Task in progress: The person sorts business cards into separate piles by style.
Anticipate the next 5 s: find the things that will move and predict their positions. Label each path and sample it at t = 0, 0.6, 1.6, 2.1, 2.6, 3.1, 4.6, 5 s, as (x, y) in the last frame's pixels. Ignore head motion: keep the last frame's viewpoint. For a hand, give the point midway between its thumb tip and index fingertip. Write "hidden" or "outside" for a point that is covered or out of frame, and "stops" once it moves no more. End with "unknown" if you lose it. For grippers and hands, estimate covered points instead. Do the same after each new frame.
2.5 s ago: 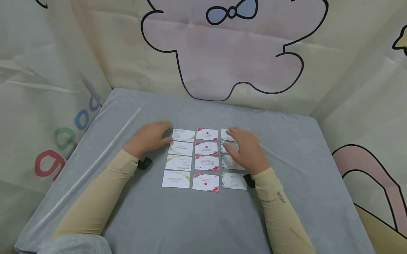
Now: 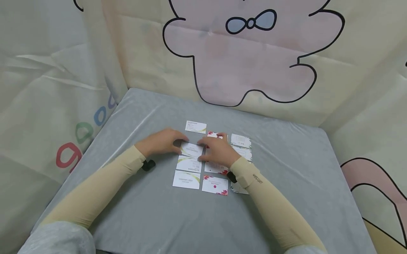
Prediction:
white business card with yellow-green curves: (191, 150) (193, 146) (196, 127) (195, 127) (194, 127) (194, 127) hidden hidden
white business card with yellow-green curves: (189, 164) (189, 164) (189, 164) (189, 164) (189, 163) (189, 160) (195, 128) (194, 128)
left hand: (187, 148) (188, 142) (193, 125) (192, 126) (185, 161) (185, 160) (193, 125) (190, 130)
right hand: (200, 152) (200, 147) (204, 128) (203, 128) (199, 163) (198, 161) (203, 127) (202, 133)

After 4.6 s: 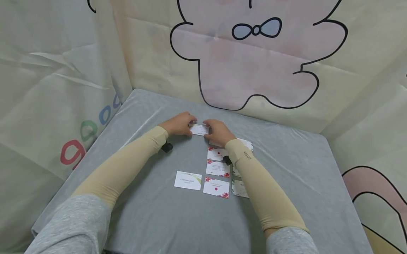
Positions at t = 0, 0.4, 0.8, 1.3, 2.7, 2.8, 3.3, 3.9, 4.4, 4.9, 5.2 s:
white business card with yellow-green curves: (188, 181) (188, 181) (188, 181) (189, 173) (199, 130) (199, 130) (207, 127) stops
left hand: (196, 127) (194, 131) (188, 177) (185, 173) (197, 128) (197, 128) (210, 132) (221, 137) (220, 133) (221, 145) (218, 155)
right hand: (206, 129) (205, 135) (201, 176) (199, 176) (206, 130) (207, 130) (217, 131) (230, 140) (230, 136) (229, 146) (229, 155)

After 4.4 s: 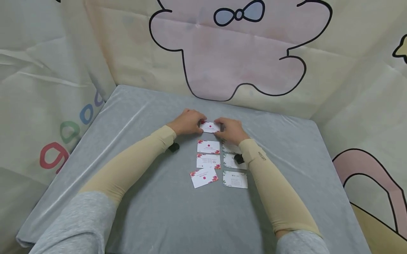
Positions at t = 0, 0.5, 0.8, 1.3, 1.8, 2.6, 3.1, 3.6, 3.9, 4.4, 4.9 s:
white business card with red flowers: (209, 147) (209, 147) (208, 146) (209, 145) (210, 132) (210, 128) stops
left hand: (207, 125) (207, 138) (204, 147) (203, 147) (206, 133) (207, 125) (207, 125) (208, 138) (206, 159) (204, 157) (205, 154)
right hand: (217, 128) (216, 138) (216, 147) (216, 146) (217, 133) (217, 127) (216, 127) (219, 141) (219, 160) (217, 159) (216, 157)

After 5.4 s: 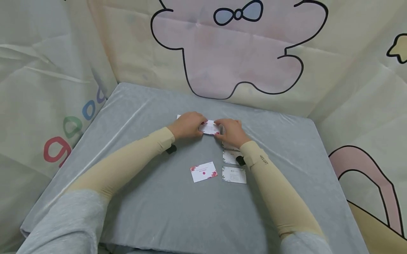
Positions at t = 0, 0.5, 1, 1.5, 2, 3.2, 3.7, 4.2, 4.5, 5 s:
white business card with red flowers: (203, 172) (203, 172) (203, 172) (203, 172) (204, 171) (205, 168) (207, 148) (210, 125) stops
left hand: (206, 128) (207, 122) (208, 123) (208, 123) (203, 167) (202, 171) (205, 148) (210, 123) stops
right hand: (217, 130) (217, 124) (217, 125) (216, 125) (214, 163) (213, 167) (215, 148) (218, 125) stops

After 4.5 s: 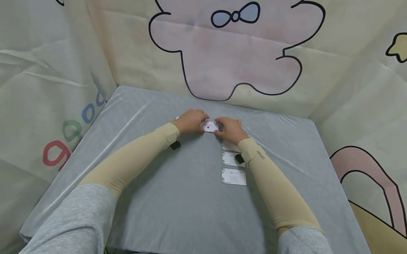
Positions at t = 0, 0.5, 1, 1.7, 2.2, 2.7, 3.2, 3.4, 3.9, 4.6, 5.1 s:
white business card with red flowers: (210, 126) (209, 126) hidden hidden (223, 124) stops
white business card with green leaves: (228, 145) (228, 145) (228, 145) (228, 145) (228, 145) (233, 146) (233, 137) (233, 132) stops
left hand: (209, 124) (209, 124) (229, 131) (232, 129) (233, 141) (230, 145) (231, 134) (231, 130) (232, 129) (233, 133) (235, 158)
right hand: (217, 127) (218, 126) (242, 133) (242, 132) (244, 143) (243, 148) (242, 138) (242, 134) (241, 132) (241, 135) (244, 159)

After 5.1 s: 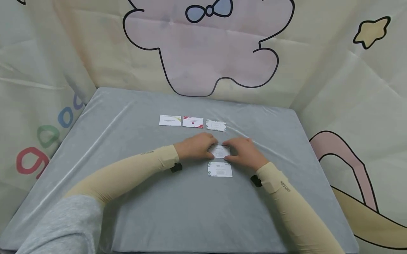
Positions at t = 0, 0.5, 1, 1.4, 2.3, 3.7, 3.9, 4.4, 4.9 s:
white business card with green leaves: (219, 152) (217, 143) (218, 125) stops
left hand: (218, 151) (215, 144) (216, 125) (216, 125) (217, 124) (217, 165) stops
right hand: (227, 152) (226, 144) (225, 126) (224, 125) (224, 125) (227, 161) (227, 168) stops

